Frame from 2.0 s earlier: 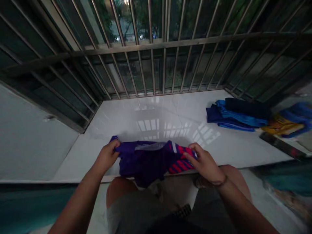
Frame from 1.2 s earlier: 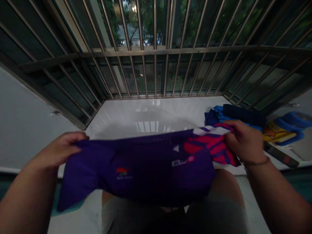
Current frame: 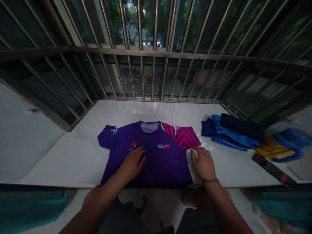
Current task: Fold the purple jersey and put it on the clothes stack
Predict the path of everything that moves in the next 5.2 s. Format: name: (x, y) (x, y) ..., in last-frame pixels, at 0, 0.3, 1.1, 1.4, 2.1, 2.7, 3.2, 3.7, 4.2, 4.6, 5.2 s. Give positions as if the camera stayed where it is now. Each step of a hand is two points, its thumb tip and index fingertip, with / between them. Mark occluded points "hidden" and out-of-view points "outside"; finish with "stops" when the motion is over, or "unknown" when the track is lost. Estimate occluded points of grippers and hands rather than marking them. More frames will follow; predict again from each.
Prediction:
purple jersey with pink striped sleeve: (149, 159) (150, 159) (151, 157) (151, 158) (150, 158) (148, 159) (148, 158) (149, 158) (144, 155) stops
left hand: (143, 157)/(146, 152) (163, 132)/(163, 126) (158, 127)/(162, 122) (158, 127)/(162, 120) (157, 126)/(161, 123) (157, 125)/(160, 123) (157, 125)/(160, 123) (160, 127)/(164, 125) (163, 162)/(165, 158) (155, 163)/(159, 163) (152, 166)/(155, 162)
right hand: (191, 150)/(191, 148) (191, 136)/(194, 137) (188, 139)/(190, 141) (177, 163)/(175, 167) (180, 156)/(176, 153) (157, 163)/(154, 160) (167, 160)/(163, 160) (177, 166)/(173, 164) (182, 161)/(177, 158) (184, 166)/(177, 159) (175, 159)/(177, 148)

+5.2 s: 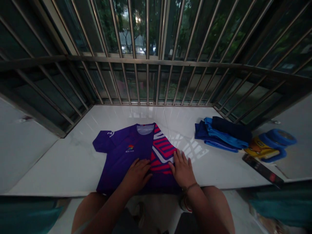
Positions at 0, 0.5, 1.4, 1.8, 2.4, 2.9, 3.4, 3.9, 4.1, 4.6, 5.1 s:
left hand: (147, 170)/(150, 166) (100, 139)/(96, 144) (111, 157)/(114, 149) (108, 156)/(115, 153) (111, 151)/(110, 157) (112, 153)/(108, 158) (103, 184)/(110, 176) (100, 168)/(104, 162) (106, 158)/(107, 152) (108, 161)/(114, 155) (109, 161)/(114, 155)
right hand: (170, 162)/(172, 151) (169, 167)/(170, 159) (146, 173)/(144, 165) (122, 173)/(123, 174) (116, 169)/(119, 163) (112, 227)/(117, 223) (137, 206)/(137, 207) (139, 174)/(142, 173) (135, 169)/(138, 169) (139, 160)/(139, 163) (138, 137)/(139, 134)

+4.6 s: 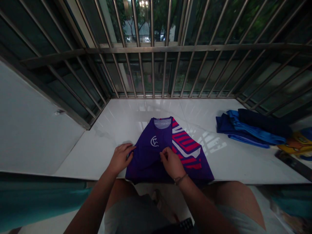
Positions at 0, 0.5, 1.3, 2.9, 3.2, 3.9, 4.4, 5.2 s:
purple jersey with pink striped sleeve: (166, 151) (163, 154) (165, 153) (162, 155) (161, 156) (162, 153) (162, 158) (162, 158)
left hand: (132, 152)/(136, 147) (132, 152)/(136, 147) (131, 150)/(135, 148) (149, 123)/(148, 120) (152, 122)/(149, 122) (147, 129)/(145, 130) (139, 143)/(140, 145) (146, 132)/(144, 132)
right hand: (162, 153)/(162, 156) (158, 130)/(158, 127) (157, 146)/(160, 143) (181, 134)/(181, 131) (172, 123)/(173, 122) (182, 131)/(180, 132) (192, 144)/(188, 143) (187, 135)/(189, 134)

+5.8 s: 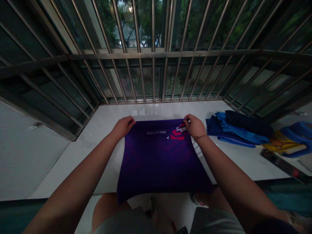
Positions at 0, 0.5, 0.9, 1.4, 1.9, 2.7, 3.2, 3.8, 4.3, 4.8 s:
purple jersey with pink striped sleeve: (160, 156) (162, 164) (161, 165) (161, 163) (161, 165) (158, 164) (162, 178) (160, 159) (160, 158) (163, 141)
left hand: (135, 122)/(134, 124) (133, 179)/(136, 180) (139, 156)/(140, 147) (139, 163)/(141, 161) (134, 165)/(136, 164) (119, 193)/(114, 204) (116, 202)/(117, 204) (123, 150)/(127, 152) (135, 152)/(134, 145) (128, 145)/(127, 144)
right hand: (185, 121)/(184, 120) (196, 164)/(195, 160) (173, 152)/(173, 142) (188, 159)/(186, 157) (190, 159)/(188, 158) (203, 189)/(204, 188) (212, 195)/(214, 207) (200, 151)/(199, 156) (187, 152)/(185, 143) (204, 144)/(199, 140)

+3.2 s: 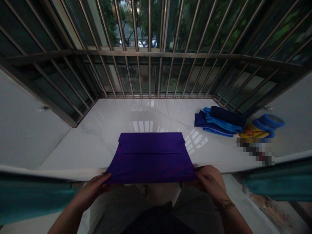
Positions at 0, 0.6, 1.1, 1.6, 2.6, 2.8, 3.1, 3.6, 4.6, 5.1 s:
purple jersey with pink striped sleeve: (152, 158) (151, 143) (152, 145) (154, 127) (159, 140) (154, 140) (148, 139) (144, 140) (151, 139) (193, 115)
left hand: (112, 173)/(113, 178) (119, 135)/(123, 136) (130, 139)/(129, 134) (124, 129)/(123, 129) (126, 142)/(127, 142) (127, 140)/(129, 141) (121, 137)/(126, 136) (121, 138)/(126, 135) (126, 142)/(125, 138) (126, 142)/(126, 139)
right hand: (193, 171)/(194, 180) (186, 138)/(185, 141) (176, 140)/(175, 133) (189, 131)/(185, 128) (188, 139)/(190, 142) (177, 128)/(179, 129) (139, 138)/(138, 134) (128, 145)/(127, 138) (164, 133)/(163, 134) (200, 106)/(199, 107)

